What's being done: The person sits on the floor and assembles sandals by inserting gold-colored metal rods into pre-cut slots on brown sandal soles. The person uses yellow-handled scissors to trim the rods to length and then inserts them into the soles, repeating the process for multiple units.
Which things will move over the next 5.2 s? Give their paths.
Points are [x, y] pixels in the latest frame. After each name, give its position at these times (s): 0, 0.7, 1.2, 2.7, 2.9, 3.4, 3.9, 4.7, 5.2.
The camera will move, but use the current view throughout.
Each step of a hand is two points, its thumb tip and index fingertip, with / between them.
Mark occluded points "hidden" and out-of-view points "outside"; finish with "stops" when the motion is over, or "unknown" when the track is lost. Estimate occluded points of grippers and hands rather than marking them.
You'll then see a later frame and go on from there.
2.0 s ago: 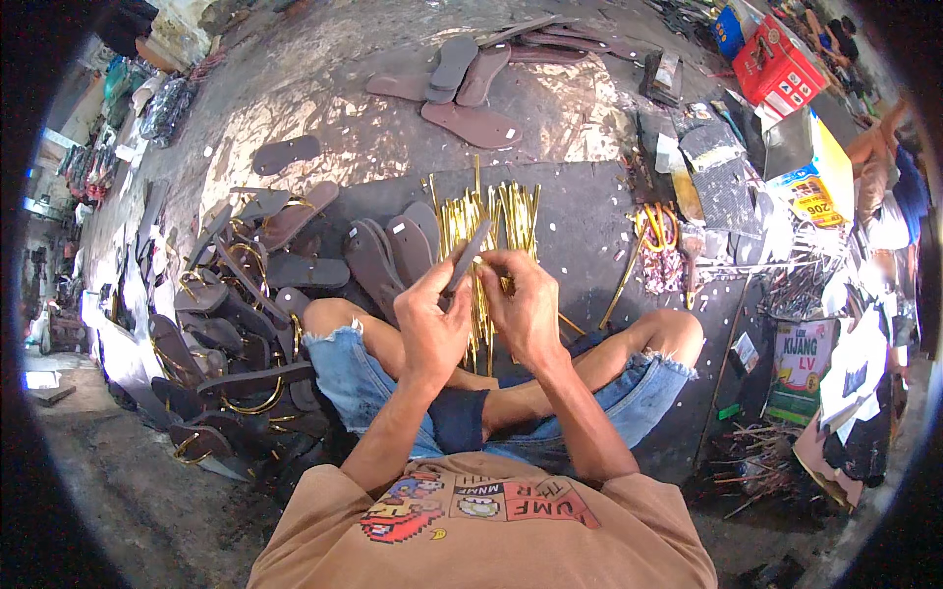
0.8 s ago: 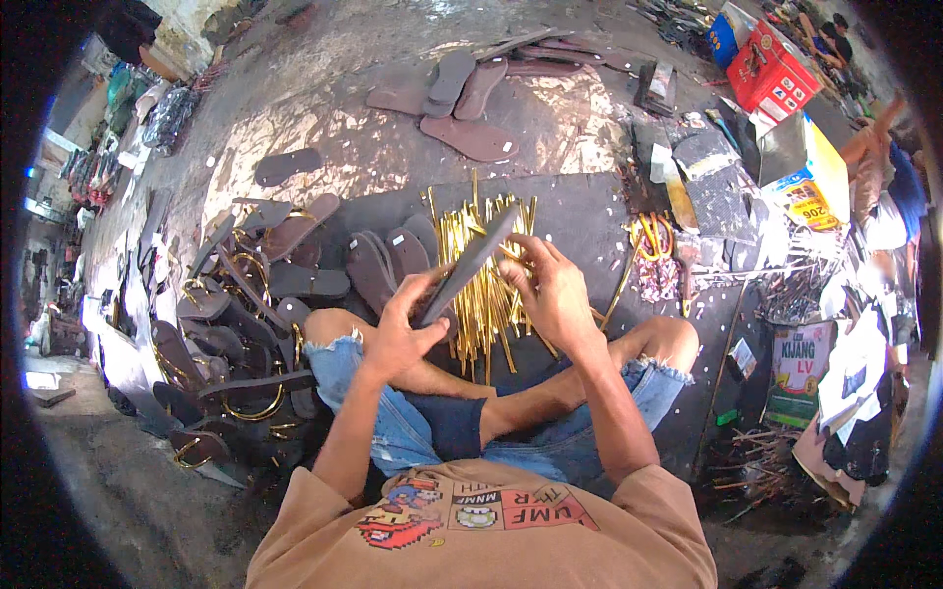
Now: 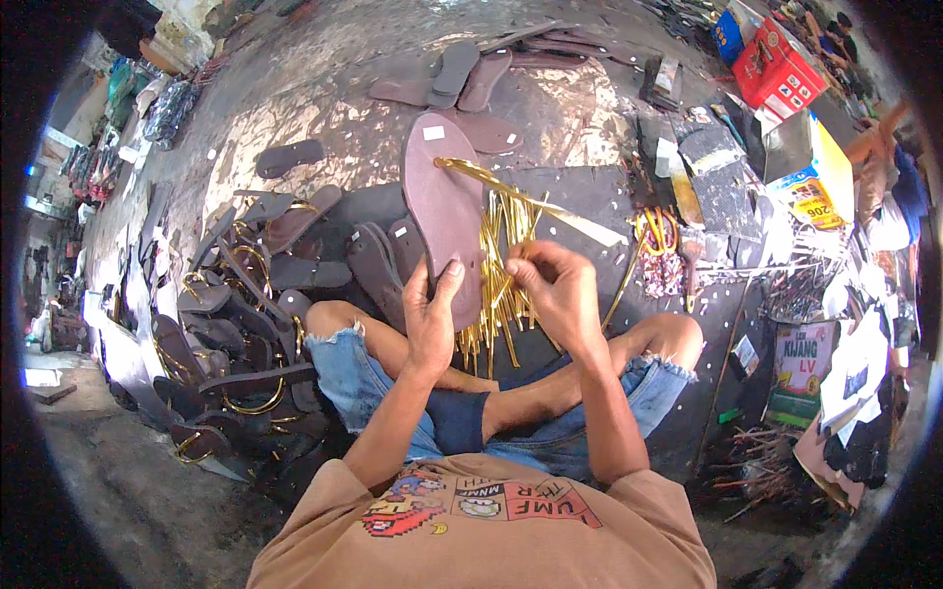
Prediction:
brown sandal sole: [443, 214] [443, 208] [456, 207] [446, 246] [448, 256] [451, 252] [418, 245] [512, 280] [479, 261]
gold sandal strap: [501, 188] [502, 199] [497, 199] [491, 254] [491, 273] [496, 261] [459, 240] [512, 261] [476, 239]
left hand: [457, 263]/[459, 246] [468, 267]/[463, 245] [462, 266]/[465, 248] [462, 267]/[450, 251] [465, 270]/[450, 257] [467, 270]/[455, 258] [424, 261]/[379, 231] [494, 303]/[497, 279] [487, 296]/[465, 268]
right hand: [514, 266]/[514, 259] [499, 262]/[520, 251] [494, 268]/[503, 269] [493, 255]/[496, 243] [484, 271]/[486, 256] [495, 261]/[494, 244] [521, 241]/[545, 201] [530, 233]/[554, 200] [546, 251]/[543, 235]

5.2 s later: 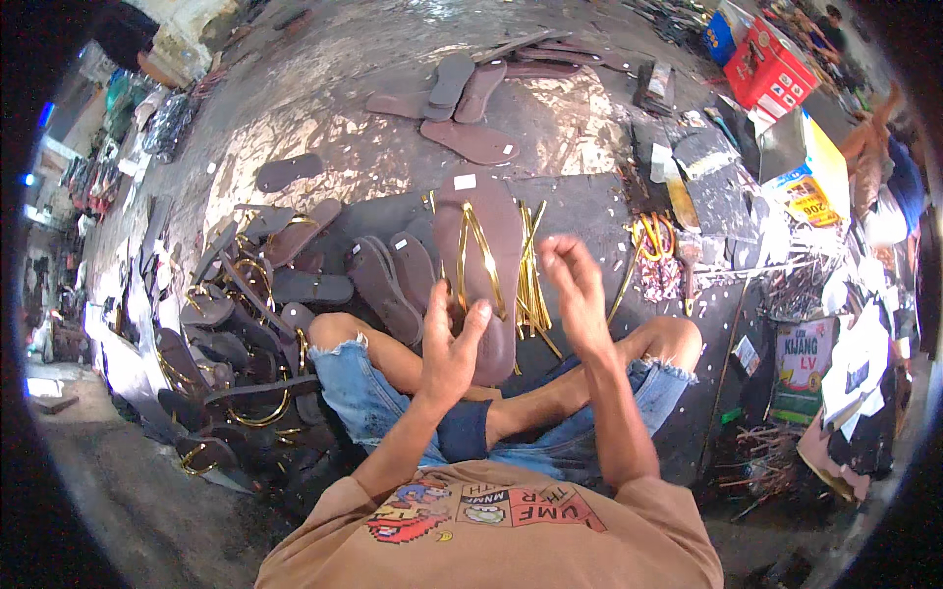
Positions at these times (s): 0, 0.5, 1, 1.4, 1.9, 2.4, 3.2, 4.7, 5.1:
brown sandal sole: [479, 272] [475, 261] [451, 256] [408, 255] [407, 234] [446, 210] [445, 218] [231, 279] [231, 279]
yellow-handled scissors: [653, 231] [653, 231] [653, 231] [645, 228] [553, 363] [523, 360] [520, 349] [656, 268] [656, 268]
gold sandal strap: [474, 250] [470, 239] [416, 249] [367, 236] [362, 225] [404, 218] [403, 232] [218, 275] [218, 275]
small bundle of gold strips: hidden hidden hidden hidden hidden hidden hidden [523, 268] [557, 267]
left hand: [487, 306]/[464, 279] [484, 287]/[468, 257] [477, 288]/[456, 261] [421, 277]/[418, 241] [442, 291]/[423, 223] [481, 310]/[457, 224] [485, 311]/[467, 235] [425, 277]/[385, 241] [424, 284]/[413, 264]
right hand: [543, 260]/[540, 245] [522, 299]/[514, 285] [540, 285]/[542, 277] [642, 235]/[661, 233] [534, 361]/[526, 344] [488, 361]/[509, 345] [491, 342]/[507, 345] [520, 249]/[553, 212] [560, 244]/[573, 224]

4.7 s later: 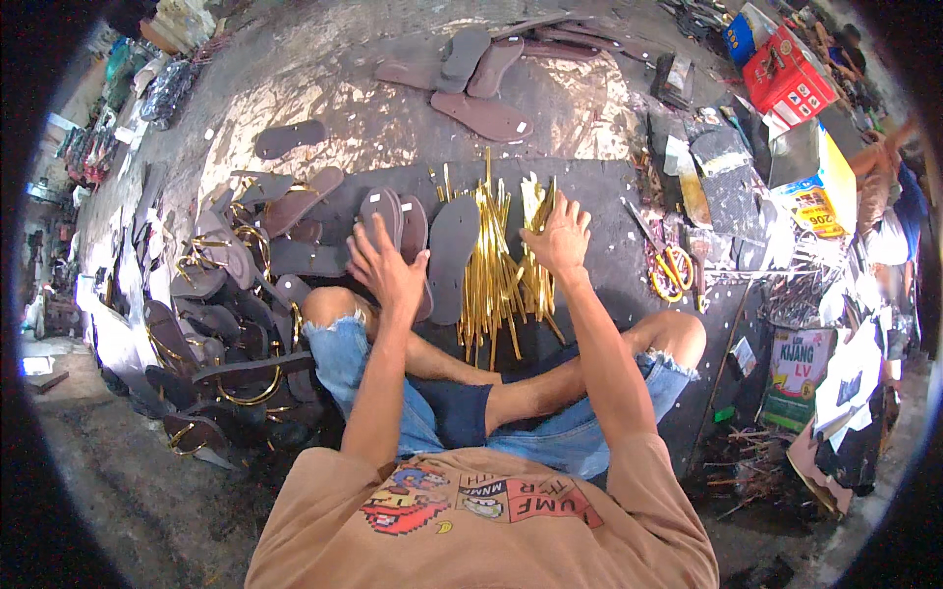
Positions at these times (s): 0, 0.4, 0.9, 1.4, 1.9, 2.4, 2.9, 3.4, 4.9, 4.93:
brown sandal sole: [451, 253] [451, 253] [451, 253] [451, 253] [451, 253] [451, 253] [451, 253] [451, 253] [480, 264] [479, 265]
gold sandal strap: hidden hidden hidden [558, 200] [500, 263] [467, 267] [472, 251] [587, 299] stops
small bundle of gold strips: [538, 250] [573, 252] [562, 254] [574, 257] stops
left hand: [427, 253]/[388, 213] [425, 260]/[415, 238] [437, 260]/[421, 235] [458, 255]/[448, 226] [463, 214]/[464, 203] [423, 235]/[420, 221] [470, 264]/[465, 243] [455, 266]/[462, 266] [472, 292]/[472, 265] [471, 293]/[471, 265]
right hand: [526, 230]/[562, 195] [568, 228]/[583, 209] [546, 234]/[570, 223] [552, 224]/[559, 209] [578, 235]/[572, 226] [564, 235]/[568, 233] [492, 272]/[486, 253] [488, 286]/[495, 275] stops

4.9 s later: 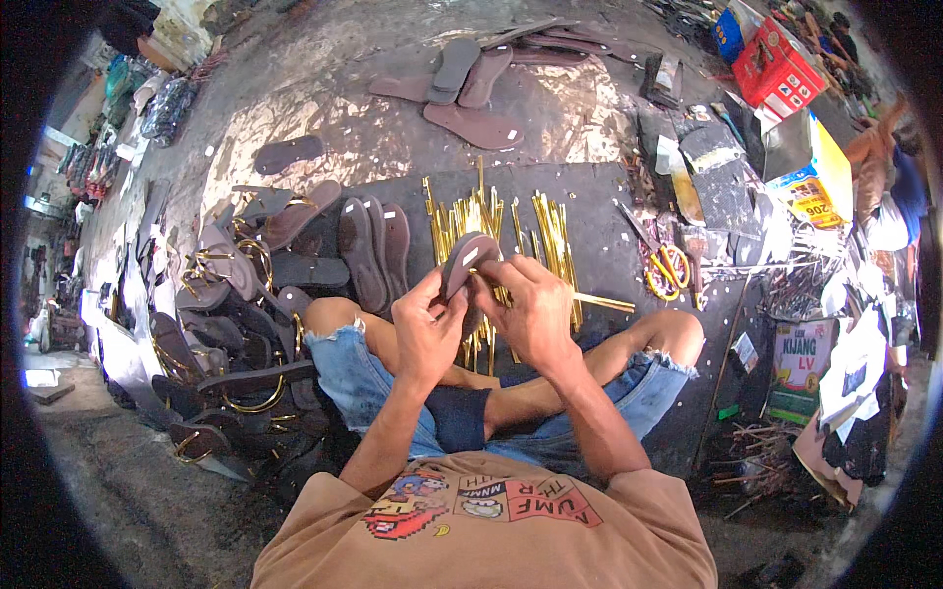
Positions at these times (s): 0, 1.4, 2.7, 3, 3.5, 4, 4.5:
brown sandal sole: [467, 262] [495, 250] [457, 195] [446, 200] [451, 194] [474, 227] [480, 234]
gold sandal strap: [584, 297] [503, 266] [515, 185] [501, 176] [507, 180] [478, 209] [513, 232]
left hand: [465, 292]/[464, 265] [482, 277]/[490, 236] [466, 269]/[465, 240] [458, 256]/[462, 237] [473, 259]/[478, 249] [474, 272]/[489, 248] [457, 292]/[454, 253]
right hand: [480, 283]/[489, 274] [511, 279]/[508, 268] [513, 258]/[521, 251] [500, 246]/[508, 236] [495, 255]/[503, 251] [510, 273]/[491, 272] [515, 282]/[516, 251]

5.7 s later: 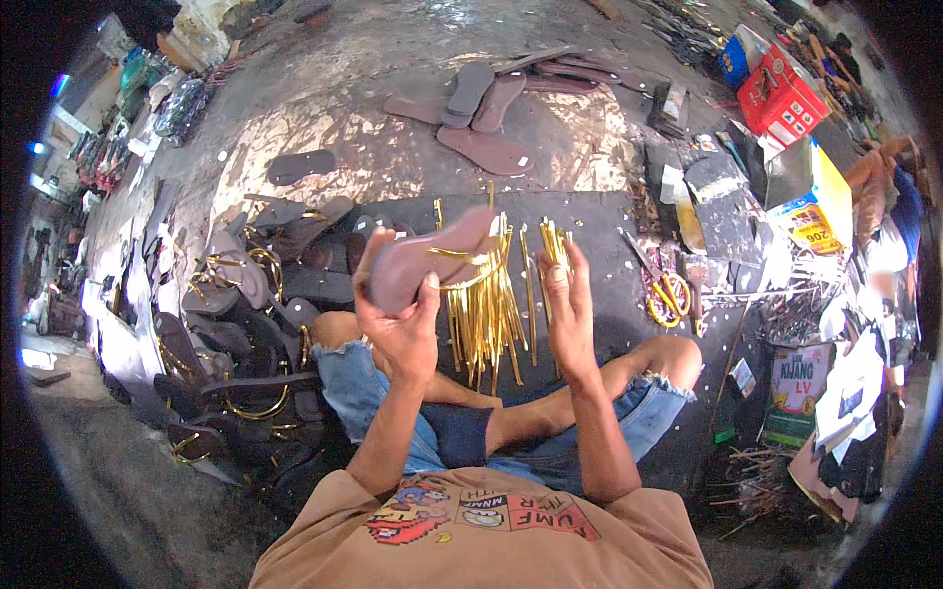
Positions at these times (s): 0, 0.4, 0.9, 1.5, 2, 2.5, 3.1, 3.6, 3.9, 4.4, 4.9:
brown sandal sole: [427, 261] [532, 314] [517, 302] [480, 272] [479, 261] [498, 264] [417, 251] [442, 229] [464, 222] [475, 223] [289, 222]
yellow-handled scissors: [662, 289] [662, 289] [662, 289] [662, 289] [662, 289] [662, 289] [649, 287] [534, 377] [530, 363] [537, 359] [633, 300]
gold sandal strap: [464, 262] [546, 297] [524, 285] [478, 249] [482, 243] [485, 252] [383, 247] [398, 225] [424, 226] [431, 229] [269, 223]
left hand: [445, 286]/[417, 256] [482, 348]/[494, 334] [506, 331]/[505, 309] [488, 300]/[478, 281] [471, 288]/[476, 270] [468, 298]/[466, 272] [433, 294]/[425, 254] [467, 292]/[449, 237] [486, 305]/[469, 241] [494, 319]/[483, 249] [318, 261]/[278, 251]
right hand: [538, 277]/[546, 249] [561, 261]/[559, 248] [534, 268]/[556, 234] [518, 316]/[499, 316] [506, 325]/[506, 317] [497, 333]/[512, 322] [653, 301]/[666, 288] [510, 382]/[520, 358] [499, 352]/[519, 350] [510, 352]/[523, 341] [633, 294]/[639, 293]

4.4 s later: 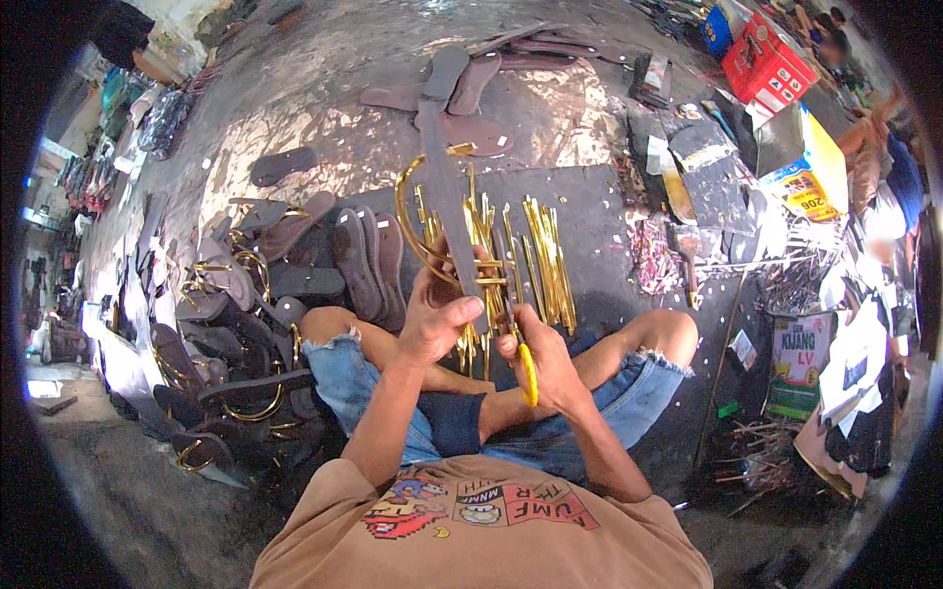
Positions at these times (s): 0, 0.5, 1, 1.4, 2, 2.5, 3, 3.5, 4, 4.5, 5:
brown sandal sole: [449, 206] [270, 221] [187, 307] stops
yellow-handled scissors: [520, 342] [623, 276] [635, 282] stops
gold sandal strap: [405, 216] [251, 225] [180, 306] stops
large bundle of gold strips: [477, 265] [477, 265] [477, 265] [453, 262] [404, 263] [386, 263] [391, 256] [405, 255] [407, 257] [436, 271] [422, 261]
small bundle of gold strips: [548, 262] [548, 262] [548, 262] [548, 262] [486, 240] [552, 241] stops
left hand: [475, 303]/[462, 232] [299, 258]/[261, 252] [399, 279]/[373, 263] [455, 270]/[435, 252] [428, 254]/[409, 252] [433, 240]/[409, 231] [430, 241]/[426, 255] [430, 238]/[430, 254] [441, 241]/[440, 259] [468, 252]/[450, 261] [459, 245]/[440, 260]
right hand: [496, 336]/[511, 324] [624, 270]/[631, 269] [640, 267]/[657, 268] [627, 264]/[645, 256] [494, 259]/[519, 224] [502, 279]/[516, 230] [506, 283]/[512, 251] [498, 290]/[501, 267] [483, 298]/[485, 270] [470, 294]/[474, 281] [493, 301]/[487, 263]

